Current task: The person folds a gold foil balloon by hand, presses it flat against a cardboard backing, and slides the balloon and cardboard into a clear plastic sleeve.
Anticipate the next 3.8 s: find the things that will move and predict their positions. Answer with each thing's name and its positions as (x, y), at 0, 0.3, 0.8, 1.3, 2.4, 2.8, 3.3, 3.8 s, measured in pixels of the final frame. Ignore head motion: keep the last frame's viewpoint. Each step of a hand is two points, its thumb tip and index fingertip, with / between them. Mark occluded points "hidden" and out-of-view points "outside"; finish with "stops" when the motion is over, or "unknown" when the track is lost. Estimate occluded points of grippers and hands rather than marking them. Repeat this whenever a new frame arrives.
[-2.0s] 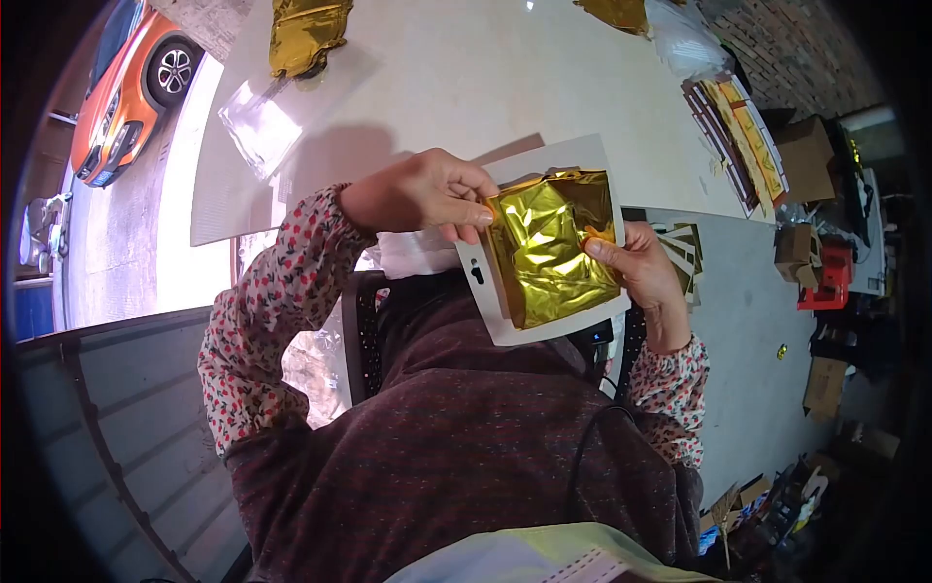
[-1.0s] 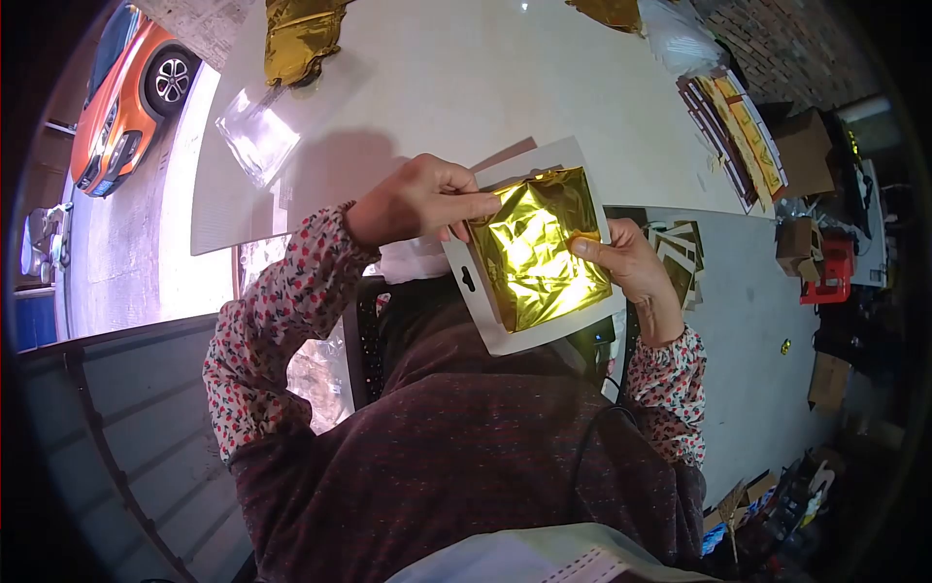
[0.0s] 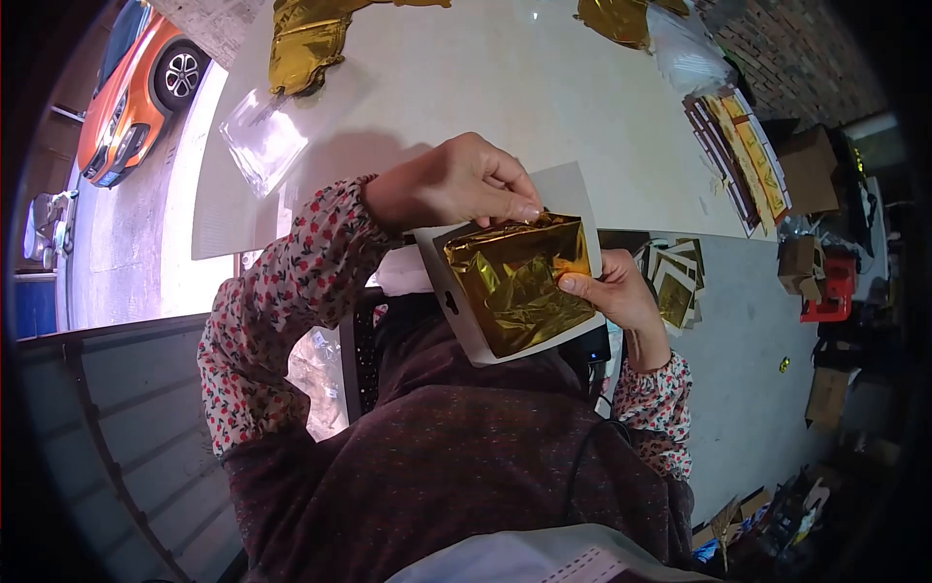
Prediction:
folded gold foil balloon: (520, 283) (520, 286) (521, 278) (520, 274) (542, 227) (555, 196) (542, 187) (538, 187)
white cardboard backing with hang slot: (511, 268) (511, 271) (513, 267) (514, 266) (534, 227) (555, 186) (537, 176) (532, 177)
left hand: (532, 212)/(532, 218) (532, 227)/(528, 224) (534, 214)/(533, 211) (533, 182)/(529, 156) (519, 150)/(513, 117) (470, 261)/(464, 224) (468, 248)/(454, 211) (476, 250)/(469, 219)
right hand: (560, 282)/(549, 273) (557, 284)/(548, 275) (552, 273)/(541, 267) (547, 271)/(538, 268) (584, 216)/(568, 205) (600, 208)/(592, 193) (588, 207)/(576, 192) (587, 205)/(571, 195)

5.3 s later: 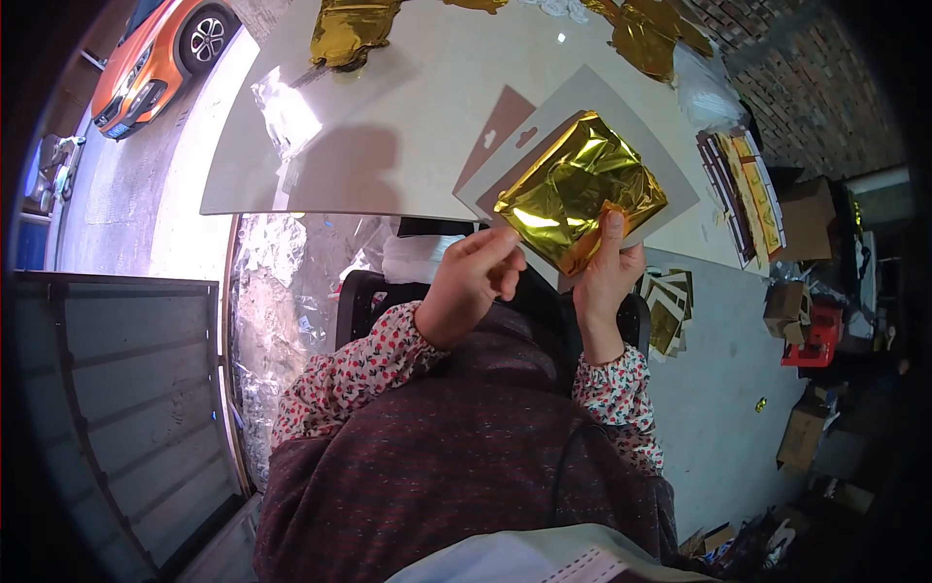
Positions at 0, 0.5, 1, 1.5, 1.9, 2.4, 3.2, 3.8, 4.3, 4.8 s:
folded gold foil balloon: (580, 191) (579, 194) (579, 194) (572, 194) (568, 194) (569, 194) (557, 204) (554, 204) (566, 195) (541, 160)
white cardboard backing with hang slot: (577, 179) (579, 181) (575, 185) (565, 185) (561, 185) (563, 185) (553, 196) (550, 200) (548, 196) (532, 168)
left hand: (506, 230)/(523, 248) (483, 216)/(495, 227) (500, 232)/(501, 203) (502, 228)/(498, 197) (494, 226)/(491, 204) (488, 224)/(484, 223) (486, 234)/(484, 260) (482, 258)/(477, 245) (498, 292)/(505, 270) (518, 269)/(518, 207)
right hand: (616, 217)/(605, 207) (613, 220)/(604, 210) (615, 216)/(603, 208) (604, 216)/(595, 206) (604, 213)/(590, 208) (608, 212)/(596, 204) (594, 211)/(588, 201) (590, 211)/(580, 200) (602, 198)/(590, 199) (572, 147)/(568, 161)

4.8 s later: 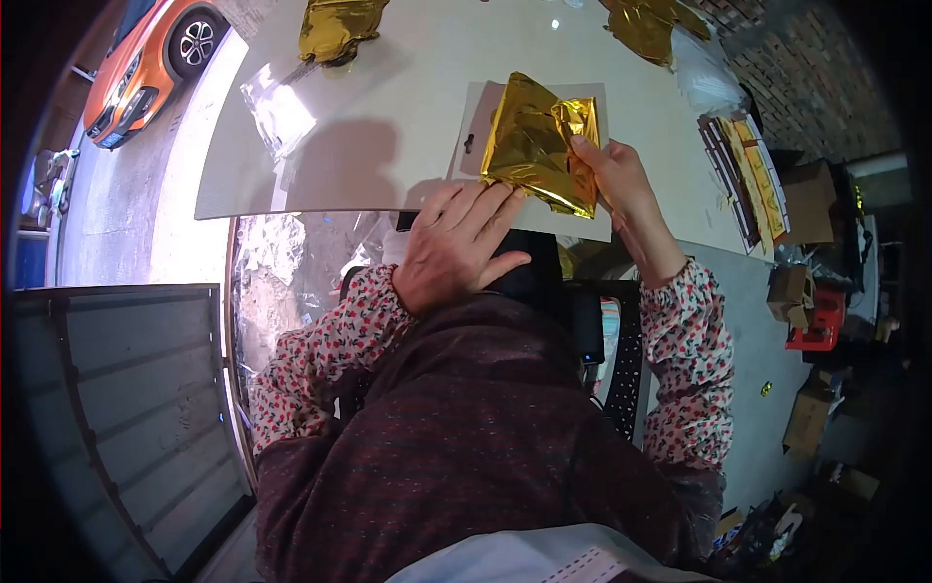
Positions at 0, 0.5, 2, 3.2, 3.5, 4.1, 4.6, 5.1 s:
folded gold foil balloon: (542, 149) (523, 144) (521, 144) stops
white cardboard backing with hang slot: (533, 157) (516, 150) (509, 153) stops
left hand: (522, 262)/(521, 198) (480, 145)/(491, 99) (511, 206)/(523, 181) (515, 245)/(511, 201) (526, 256)/(512, 200) (506, 248)/(513, 206) (504, 209)/(515, 176) (505, 206)/(521, 180)
right hand: (573, 135)/(570, 149) (556, 127)/(546, 137) (509, 145)/(494, 107) (507, 147)/(494, 108) unknown

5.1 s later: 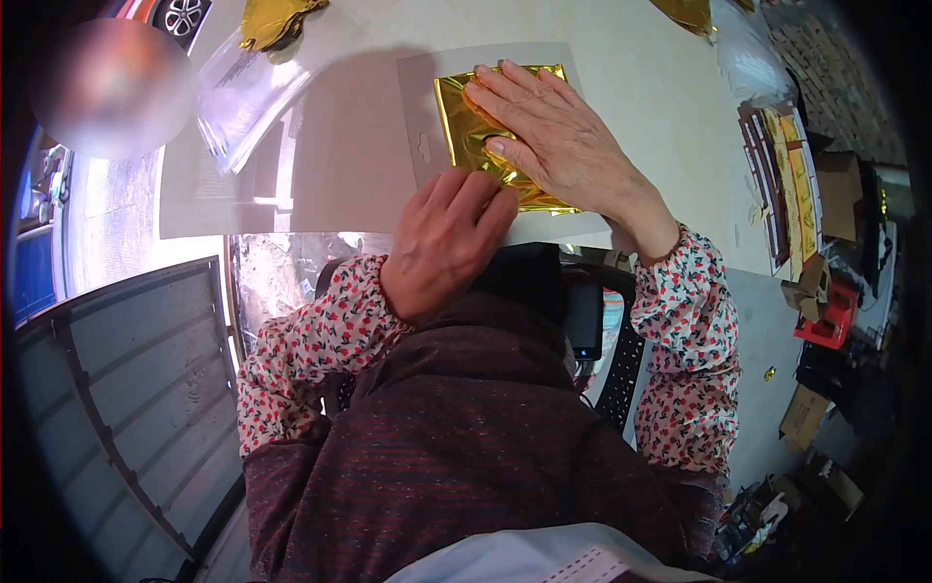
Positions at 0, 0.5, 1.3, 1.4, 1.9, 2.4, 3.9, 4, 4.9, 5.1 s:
folded gold foil balloon: (510, 140) (512, 141) (512, 142) (513, 141) (516, 142) (524, 133) (532, 131) (532, 132) stops
left hand: (493, 222)/(512, 193) (503, 248)/(516, 227) (477, 228)/(498, 197) (482, 224)/(498, 199) (487, 208)/(490, 112) (492, 207)/(475, 109) (496, 90)/(511, 56) (502, 74)/(511, 60) (510, 68)/(495, 80) (506, 72)/(492, 82)

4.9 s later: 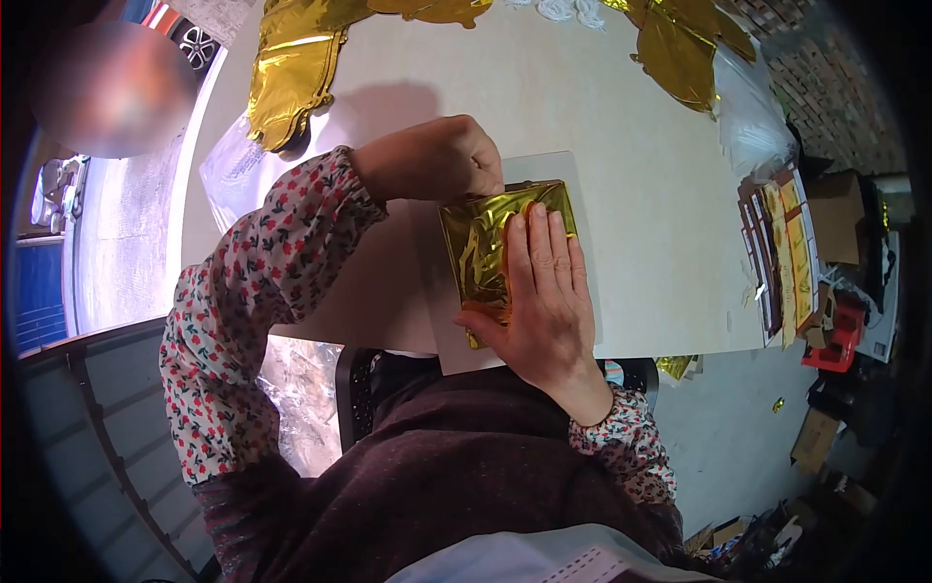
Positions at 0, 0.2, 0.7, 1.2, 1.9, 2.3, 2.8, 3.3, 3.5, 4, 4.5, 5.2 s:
left hand: (497, 189)/(483, 198) (492, 193)/(480, 199) (487, 195)/(485, 194) (493, 211)/(483, 212) (481, 199)/(485, 191) (485, 204)/(485, 189) (494, 275)/(509, 214) (506, 315)/(505, 211) (507, 334)/(509, 211) (504, 338)/(513, 213) (486, 350)/(515, 227) (475, 355)/(506, 225)

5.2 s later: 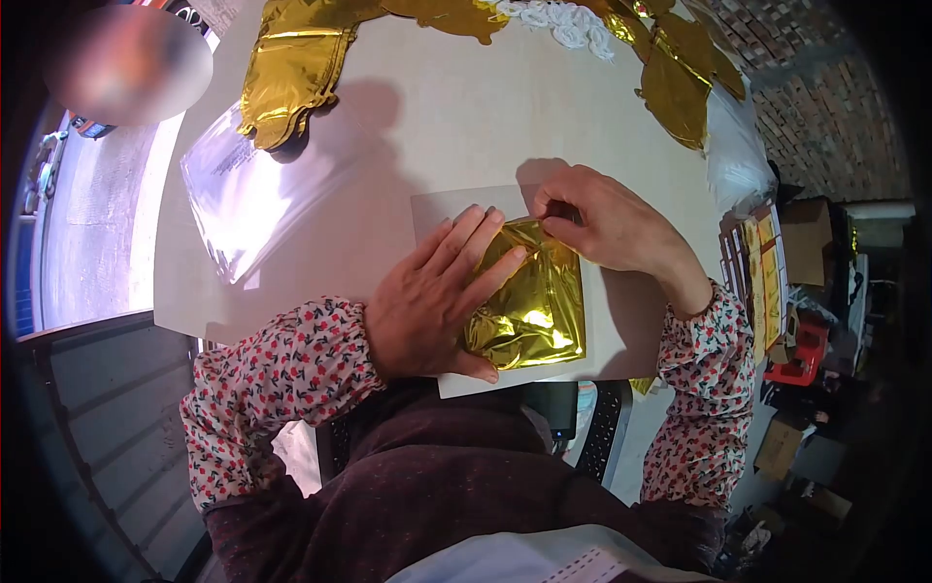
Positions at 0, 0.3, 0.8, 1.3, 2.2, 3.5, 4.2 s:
left hand: (476, 374)/(523, 249) (484, 374)/(523, 250) (478, 374)/(516, 250) (483, 372)/(480, 236) (462, 375)/(480, 312) (490, 358)/(495, 239) (482, 357)/(485, 240)
right hand: (550, 225)/(546, 215) (548, 219)/(553, 217) (500, 308)/(508, 213) (492, 322)/(515, 211) unknown

